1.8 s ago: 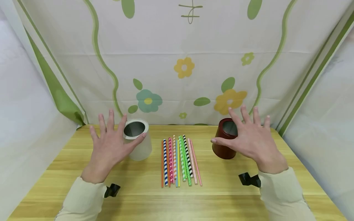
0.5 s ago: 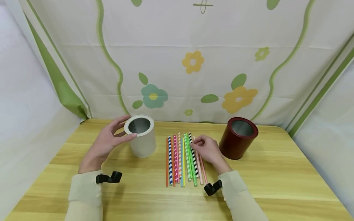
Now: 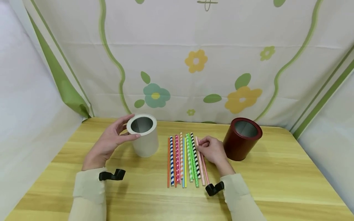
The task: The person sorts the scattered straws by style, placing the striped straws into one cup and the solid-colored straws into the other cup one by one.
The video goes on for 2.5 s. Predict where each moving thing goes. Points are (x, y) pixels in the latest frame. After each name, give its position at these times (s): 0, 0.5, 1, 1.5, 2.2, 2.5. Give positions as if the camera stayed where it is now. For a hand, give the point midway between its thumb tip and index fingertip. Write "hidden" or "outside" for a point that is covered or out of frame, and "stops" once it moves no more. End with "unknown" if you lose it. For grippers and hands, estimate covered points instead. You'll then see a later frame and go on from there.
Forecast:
pale pink patterned straw: (200, 161) (199, 160) (199, 159) (200, 153) (197, 137) (196, 125)
right hand: (198, 146) (197, 149) (198, 147) (201, 139) (204, 124) (206, 114)

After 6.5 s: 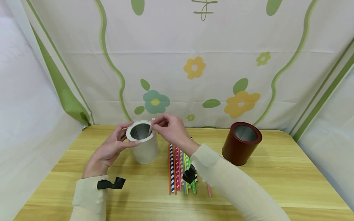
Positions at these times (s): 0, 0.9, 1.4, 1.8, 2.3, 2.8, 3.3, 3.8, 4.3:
right hand: (151, 125) (170, 134) (183, 142) (190, 144) (193, 147) stops

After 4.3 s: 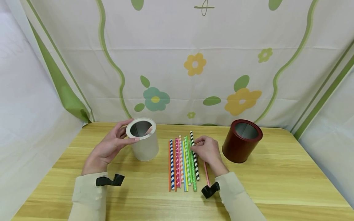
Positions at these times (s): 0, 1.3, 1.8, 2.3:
black and white striped straw: (195, 155) (197, 136) (197, 121) (191, 109)
right hand: (193, 146) (199, 125) (202, 112) (196, 104)

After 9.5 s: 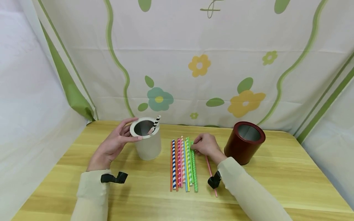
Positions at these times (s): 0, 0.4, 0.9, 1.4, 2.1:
green polka-dot straw: (194, 167) (194, 167) (196, 164) (195, 149) (182, 123)
right hand: (193, 147) (192, 147) (192, 143) (195, 125) (192, 99)

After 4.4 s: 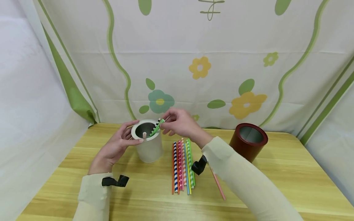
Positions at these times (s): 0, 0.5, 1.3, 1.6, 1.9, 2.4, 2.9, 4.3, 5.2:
right hand: (159, 124) (158, 127) (158, 128) (162, 127) (168, 127) (180, 135) (186, 145) (188, 152) (187, 153)

